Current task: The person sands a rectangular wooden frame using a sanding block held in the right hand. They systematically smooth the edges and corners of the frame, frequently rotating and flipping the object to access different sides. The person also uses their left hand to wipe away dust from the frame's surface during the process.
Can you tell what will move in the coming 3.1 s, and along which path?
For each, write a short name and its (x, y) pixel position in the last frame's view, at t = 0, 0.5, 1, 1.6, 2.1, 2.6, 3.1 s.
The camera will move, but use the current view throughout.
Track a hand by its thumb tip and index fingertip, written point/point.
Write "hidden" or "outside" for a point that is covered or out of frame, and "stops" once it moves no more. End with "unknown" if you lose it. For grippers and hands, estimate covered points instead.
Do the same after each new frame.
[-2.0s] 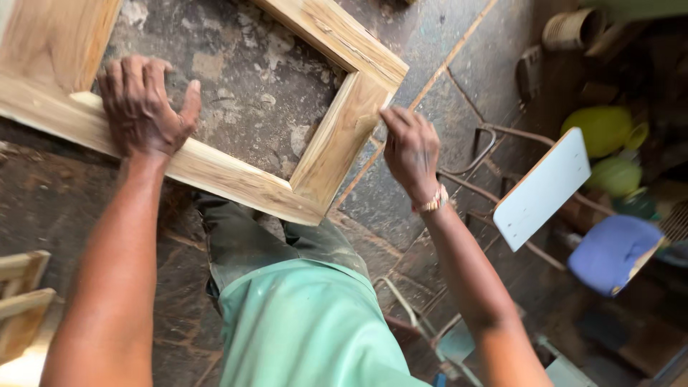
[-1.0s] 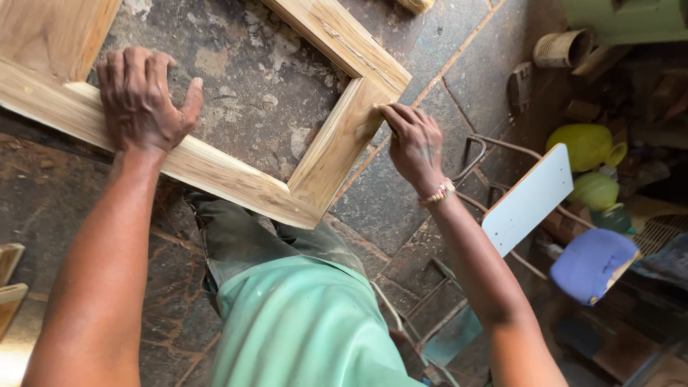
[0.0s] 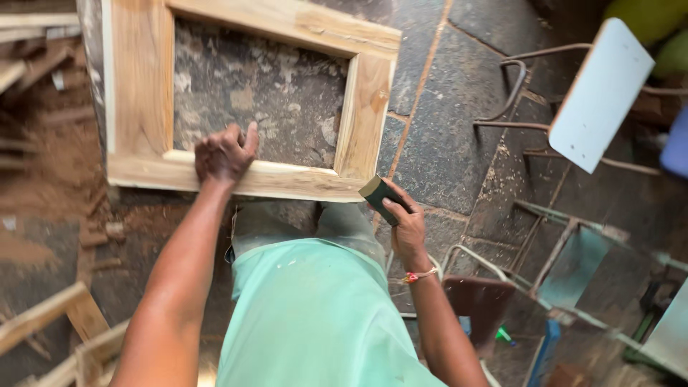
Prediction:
flat dark sanding block: (383, 199) (354, 194) (356, 192) (370, 194) (379, 187) (360, 190) (393, 192)
left hand: (252, 124)/(242, 145) (268, 132)/(260, 151) (270, 132)/(261, 153) (268, 132)/(257, 155) (269, 135)/(264, 150) (270, 127)/(269, 145) (257, 124)/(254, 137)
right hand: (385, 201)/(383, 181) (365, 210)/(355, 187) (367, 201)/(353, 188) (383, 196)/(367, 187) (389, 188)/(373, 179) (374, 199)/(360, 185) (392, 196)/(388, 175)

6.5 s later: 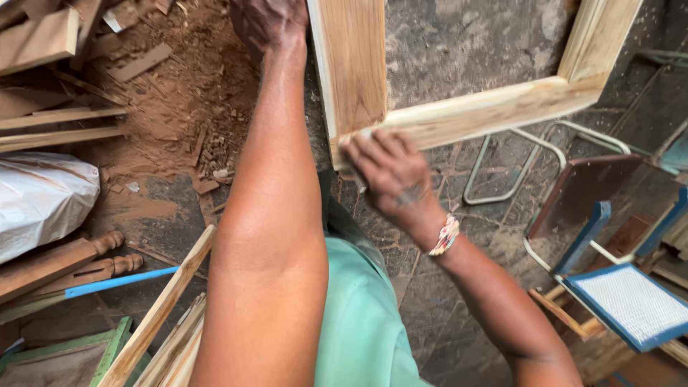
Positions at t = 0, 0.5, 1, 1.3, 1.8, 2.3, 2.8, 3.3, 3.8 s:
flat dark sanding block: (355, 156) (341, 192) (319, 187) (421, 163) (429, 165) (538, 155) (523, 122) (558, 97) (570, 93)
right hand: (362, 165)/(349, 139) (356, 201)/(344, 167) (340, 206)/(328, 161) (416, 168)/(410, 140) (430, 169)/(429, 146) (553, 152)/(561, 131) (537, 135)/(550, 112) (568, 113)/(617, 70) (577, 116)/(598, 84)

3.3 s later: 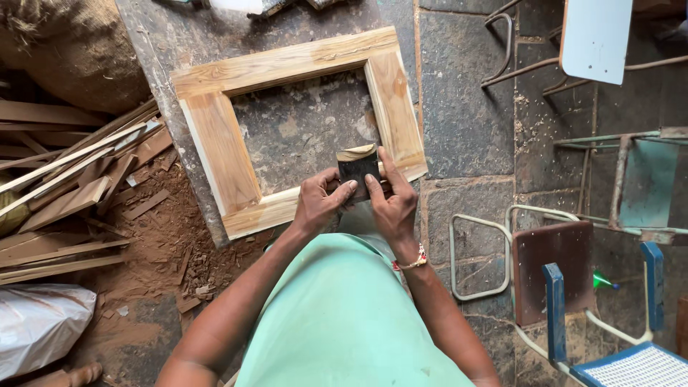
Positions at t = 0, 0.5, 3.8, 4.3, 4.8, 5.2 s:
flat dark sanding block: (359, 171) (361, 167) hidden hidden hidden (208, 113)
right hand: (372, 179)/(383, 150) (373, 180)/(367, 159) (417, 162)/(397, 160) (418, 164)/(394, 160) (415, 174)/(400, 161) (394, 188)/(391, 172)

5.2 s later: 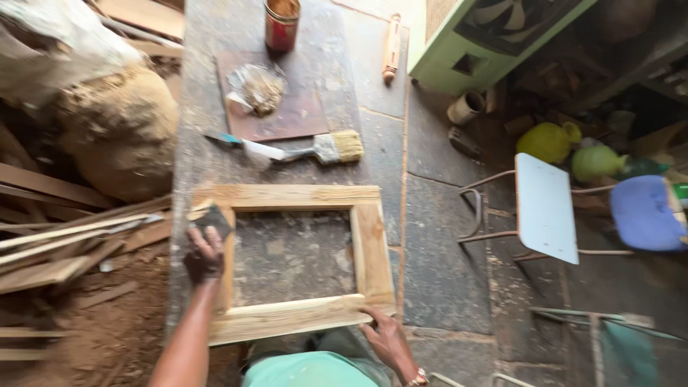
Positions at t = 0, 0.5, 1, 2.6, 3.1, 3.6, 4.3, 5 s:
flat dark sanding block: (212, 223) (207, 220) (218, 238) hidden hidden hidden (219, 227) (279, 311)
right hand: (362, 325)/(361, 308) (275, 344)/(275, 315) (220, 362)/(237, 313) (234, 343)/(236, 314) (228, 343)/(236, 311) (225, 350)/(233, 321) (271, 325)/(273, 298) (307, 313)/(299, 290)

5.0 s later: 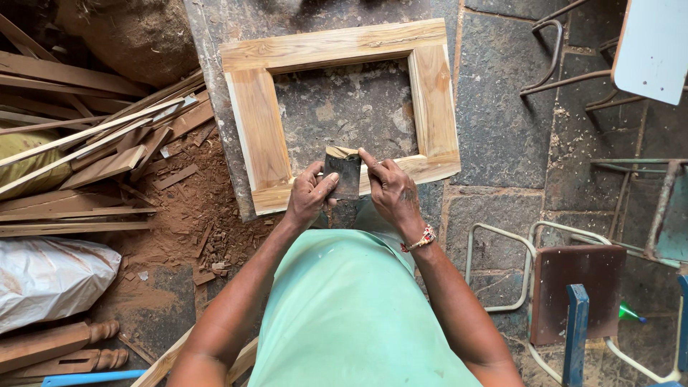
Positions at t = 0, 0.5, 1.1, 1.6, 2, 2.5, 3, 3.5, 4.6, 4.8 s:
flat dark sanding block: (342, 172) (268, 110) (251, 99) (251, 100) (249, 100) (322, 138) (331, 132) (451, 62) (426, 67) (424, 71)
left hand: (334, 176)/(337, 171) (269, 121)/(257, 113) (249, 108)/(243, 109) (249, 108)/(242, 109) (249, 109)/(245, 110) (323, 148)/(313, 143) (339, 142)/(334, 144) (301, 82)/(273, 86) (245, 113)/(223, 125) (244, 114)/(223, 126)
right hand: (371, 172)/(360, 150) (383, 161)/(380, 142) (383, 148)/(383, 129) (398, 154)/(398, 137) (413, 158)/(412, 141) (441, 89)/(432, 64) (415, 86)/(411, 83) (448, 69)/(442, 51) (443, 71)/(424, 47) (438, 75)/(422, 54)

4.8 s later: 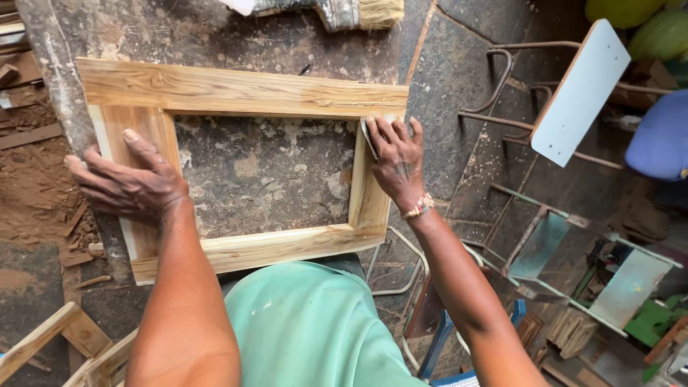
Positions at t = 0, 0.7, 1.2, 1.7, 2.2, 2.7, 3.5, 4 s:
flat dark sanding block: (370, 138) (391, 136) (398, 136) (405, 137) (387, 135) (380, 128) (397, 184) (365, 227)
left hand: (126, 141)/(90, 148) (128, 140)/(89, 144) (126, 139)/(85, 143) (128, 135)/(88, 143) (131, 135)/(92, 145) (134, 135)/(96, 146) (134, 125)/(93, 139) (298, 220)/(294, 205)
right hand: (383, 145)/(372, 120) (406, 138)/(392, 117) (414, 142)/(398, 121) (423, 139)/(402, 122) (403, 142)/(383, 119) (393, 135)/(374, 120) (399, 181)/(397, 162) (375, 231)/(384, 219)

